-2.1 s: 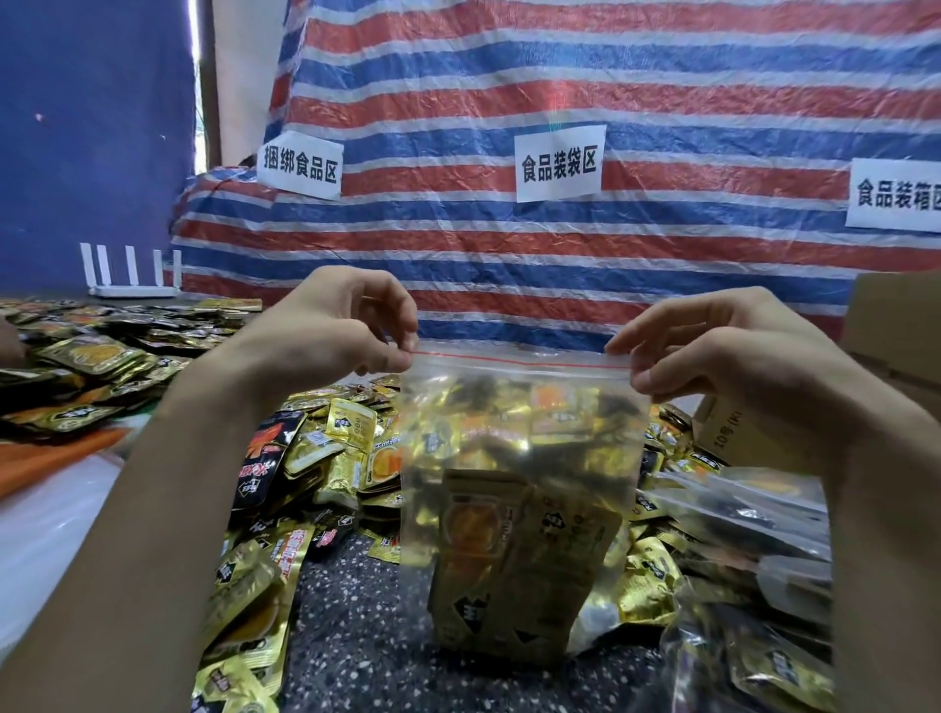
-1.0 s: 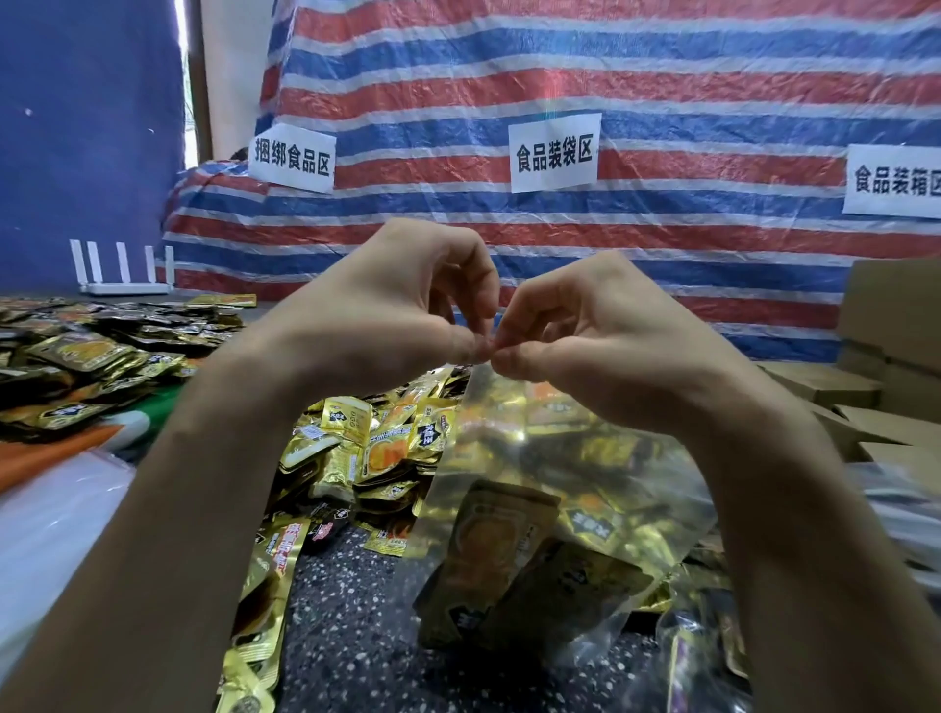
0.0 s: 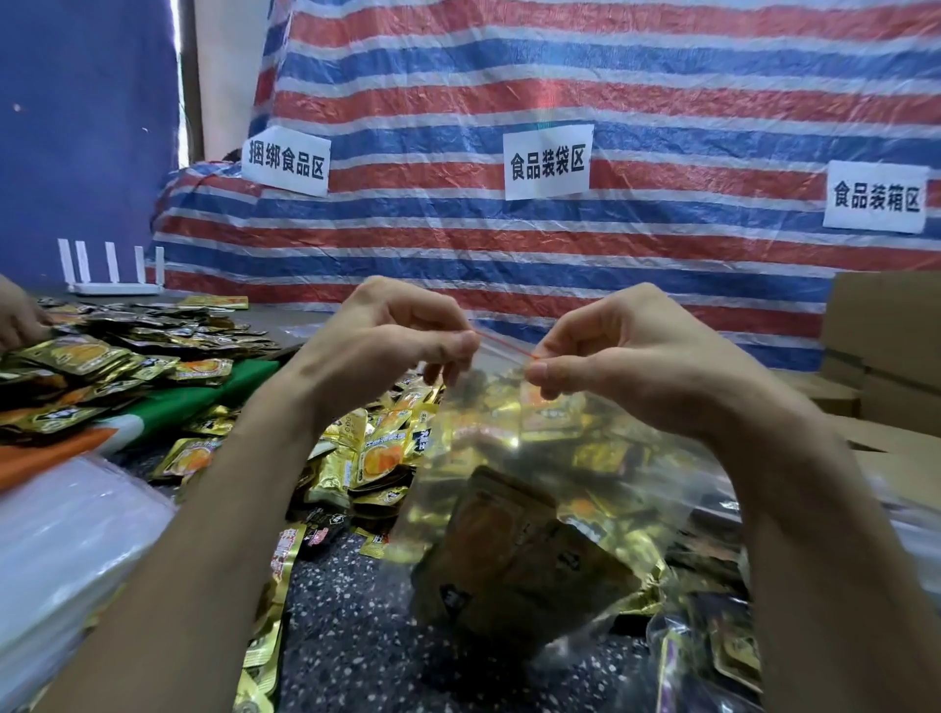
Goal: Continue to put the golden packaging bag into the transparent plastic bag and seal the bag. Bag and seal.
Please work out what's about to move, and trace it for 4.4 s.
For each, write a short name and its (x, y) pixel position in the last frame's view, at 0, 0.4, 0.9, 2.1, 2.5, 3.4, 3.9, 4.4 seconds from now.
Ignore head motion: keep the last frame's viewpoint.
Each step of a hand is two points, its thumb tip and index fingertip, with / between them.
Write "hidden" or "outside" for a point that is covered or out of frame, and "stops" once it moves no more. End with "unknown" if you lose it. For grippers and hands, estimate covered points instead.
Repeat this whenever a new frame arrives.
clear zip bag filled with gold packets: (529, 500) (495, 475) (449, 455) (702, 300) (784, 481) (781, 465) stops
left hand: (471, 344)/(473, 369) (427, 321)/(433, 350) (381, 313)/(392, 341) (563, 219)/(564, 241) (603, 278)/(596, 300) unknown
right hand: (514, 372)/(527, 388) (538, 379)/(553, 397) (550, 385)/(569, 407) (764, 258)/(785, 270) (795, 494)/(858, 508) unknown

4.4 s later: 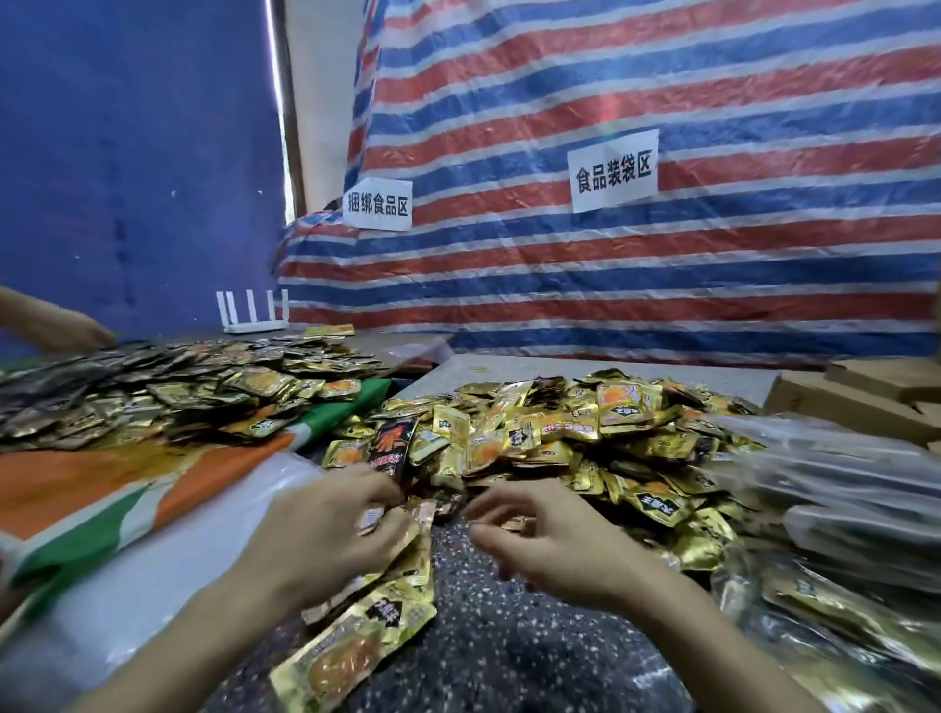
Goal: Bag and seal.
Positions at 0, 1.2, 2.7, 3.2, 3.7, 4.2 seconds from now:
clear zip bag: hidden (549, 561) (532, 591) (532, 597) (534, 577) (533, 646)
gold snack packet: (353, 644) (353, 644) (353, 644) (353, 644) (383, 620) (501, 531)
left hand: (406, 516)/(405, 493) (552, 615)/(583, 579) (468, 575)/(472, 596) (475, 551)/(465, 577) (389, 658)/(379, 624) (486, 524)/(506, 531)
right hand: (464, 529)/(458, 522) (582, 599)/(579, 578) (606, 595)/(594, 577) (609, 594)/(585, 601) (576, 593)/(576, 539) (544, 629)/(571, 540)

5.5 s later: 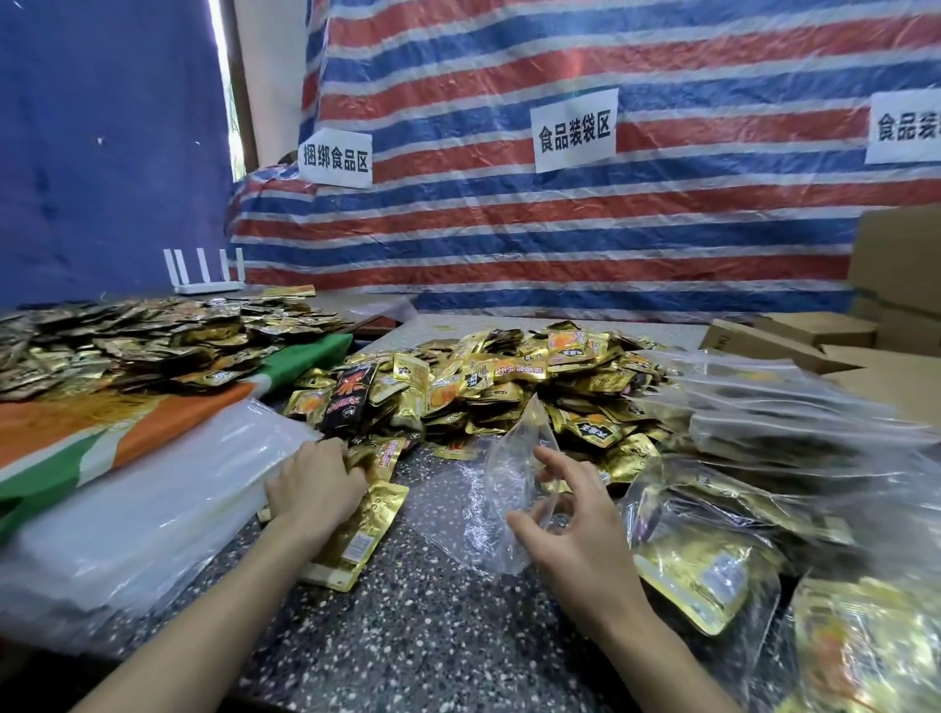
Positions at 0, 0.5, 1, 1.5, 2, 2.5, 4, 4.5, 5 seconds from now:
clear zip bag: (485, 500) (494, 513) (510, 506) (512, 536) (520, 556) (473, 542) (502, 480) (499, 488) (484, 511)
bunch of gold snack packets: (350, 459) (446, 403) (498, 430) (513, 446) (499, 471) (504, 432) (513, 524) (511, 525) (497, 534)
bunch of gold snack packets: hidden hidden (378, 472) (378, 472) (378, 472) hidden (362, 442) (392, 402) (501, 319)
left hand: (354, 458)/(344, 459) (416, 366)/(436, 382) (486, 430)/(495, 426) (502, 449)/(501, 445) (531, 519)/(519, 520) (487, 462)/(483, 398) (365, 416)/(368, 409) (382, 350)/(374, 352) (505, 262)/(478, 233)
right hand: (505, 508)/(533, 437) (489, 520)/(528, 432) (493, 508)/(534, 423) (522, 485)/(549, 425) (547, 477)/(544, 442) (542, 475)/(546, 431) (561, 463)/(562, 406) (557, 466)/(555, 411) (533, 475)/(545, 413)

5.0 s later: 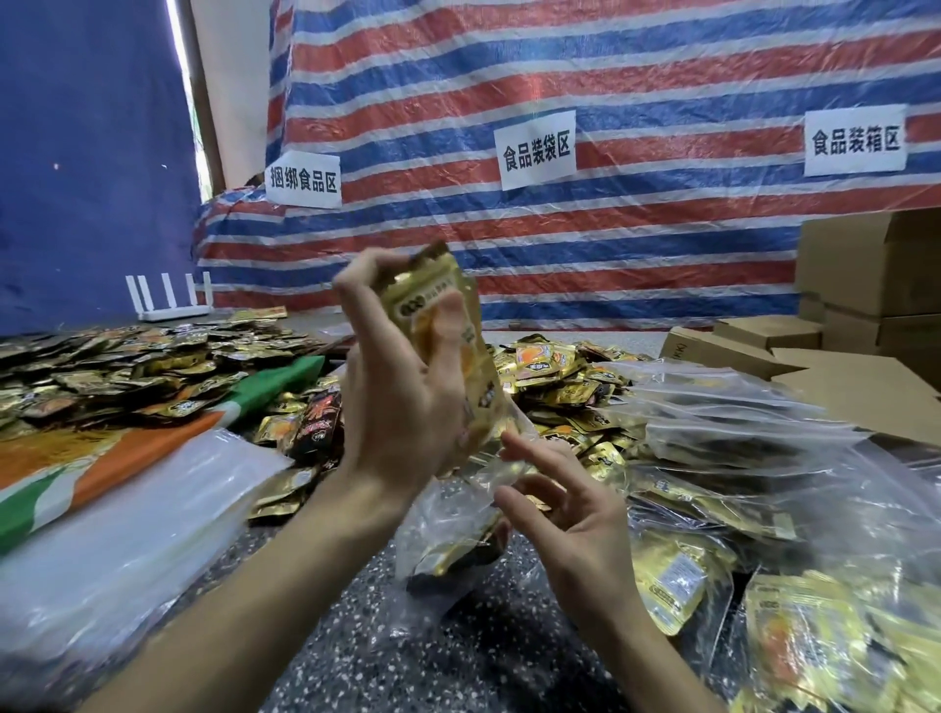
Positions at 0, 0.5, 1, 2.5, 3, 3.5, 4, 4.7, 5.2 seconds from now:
clear zip bag: (448, 529) (460, 538) (454, 541) (468, 494) (481, 536) (467, 558) (442, 552) (484, 491) (503, 508)
bunch of gold snack packets: (459, 551) (460, 553) (454, 551) (474, 549) (481, 605) (470, 609) (449, 601) (490, 578) (502, 590)
bunch of gold snack packets: (448, 350) (458, 377) (463, 416) (481, 518) (474, 583) (463, 581) (443, 571) (479, 539) (497, 561)
left hand: (454, 293)/(424, 271) (484, 359)/(437, 340) (485, 428)/(454, 372) (416, 404)/(445, 382) (507, 573)/(480, 546) (428, 541)/(409, 550) (354, 521)/(343, 535) (389, 412)/(381, 384) (412, 422)/(397, 395)
right hand: (494, 491)/(504, 431) (498, 487)/(512, 431) (499, 492)/(507, 461) (503, 460)/(506, 370) (503, 491)/(511, 495) (536, 522)/(528, 525) (525, 494)/(533, 485) (596, 401)/(577, 388) (618, 423)/(581, 411)

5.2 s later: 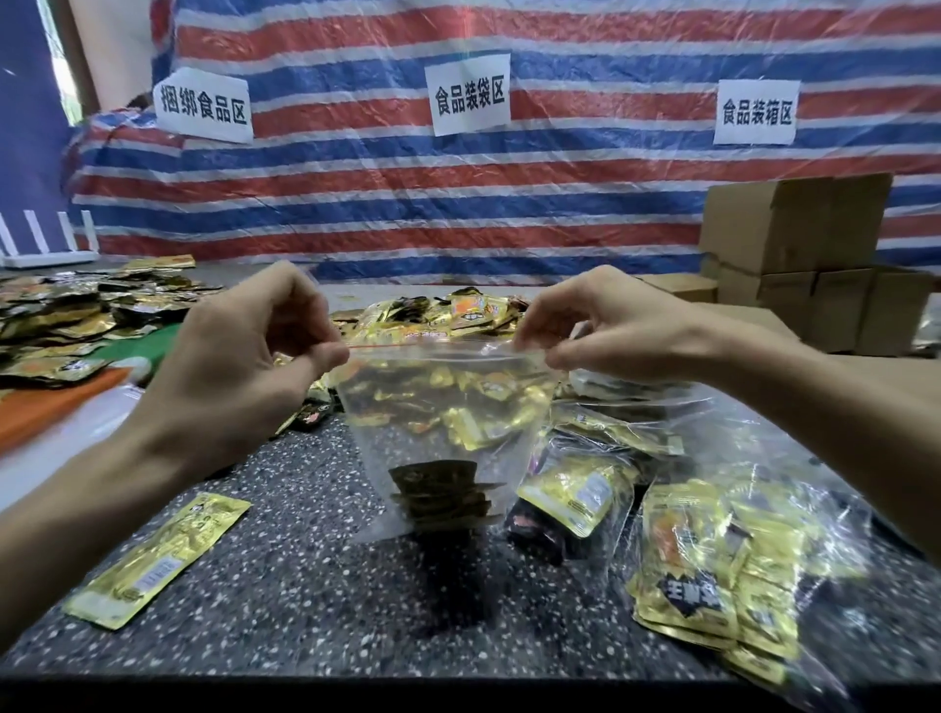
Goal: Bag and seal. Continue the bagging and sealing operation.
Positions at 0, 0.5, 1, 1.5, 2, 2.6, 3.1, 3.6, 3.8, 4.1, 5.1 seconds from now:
clear zip bag: (441, 438) (447, 450) (437, 459) (438, 458) (426, 441) (443, 384) (528, 464) (608, 227) (577, 341) (603, 332) (609, 322)
bunch of gold snack packets: (441, 509) (433, 529) (435, 536) (458, 527) (423, 517) (443, 453) (543, 491) hidden hidden hidden hidden
bunch of gold snack packets: (437, 482) (431, 503) (435, 509) (455, 502) (423, 485) (443, 421) (548, 463) hidden hidden hidden hidden
left hand: (351, 362)/(336, 333) (386, 351)/(349, 327) (396, 368)/(381, 353) (399, 354)/(398, 380) (337, 342)/(344, 364) (364, 272)/(370, 305) (571, 276)/(573, 315) (558, 310)/(565, 320) (525, 338)/(530, 349) (504, 353)/(507, 367) (182, 439)/(173, 443)
right hand: (544, 360)/(512, 350) (392, 361)/(406, 373) (402, 366)/(386, 379) (411, 364)/(414, 370) (512, 376)/(514, 379) (535, 333)/(545, 322) (539, 421)/(521, 355) (633, 244)/(606, 199) (607, 341)/(593, 332) (642, 315)/(638, 321) (432, 438)/(424, 409)

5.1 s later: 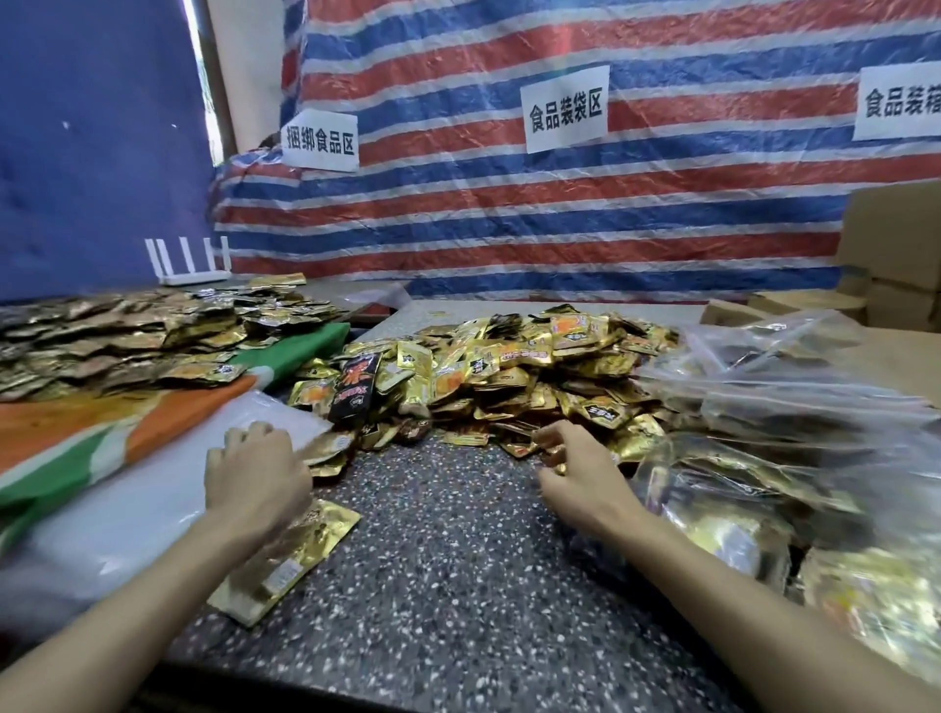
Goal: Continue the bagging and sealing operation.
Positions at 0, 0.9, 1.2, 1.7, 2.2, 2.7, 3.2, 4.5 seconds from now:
clear zip bag: hidden (484, 339) (561, 402) (548, 507) (509, 508) (471, 502) (500, 485) (523, 488)
black and red snack packet: (354, 387) (354, 387) (354, 387) (354, 387) (354, 387) (354, 387) (354, 387) (538, 370)
left hand: (302, 447)/(294, 450) (462, 385)/(453, 386) (533, 458)/(535, 451) (573, 428)/(585, 472) (451, 427)/(469, 472) (451, 418)/(466, 432) (377, 424)/(337, 392) (506, 286)/(497, 327)
right hand: (540, 466)/(530, 434) (554, 334)/(539, 386) (575, 367)/(575, 404) (554, 463)/(576, 472) (602, 446)/(613, 409) (584, 489)/(581, 489) (583, 479)/(579, 480) (585, 461)/(586, 470)

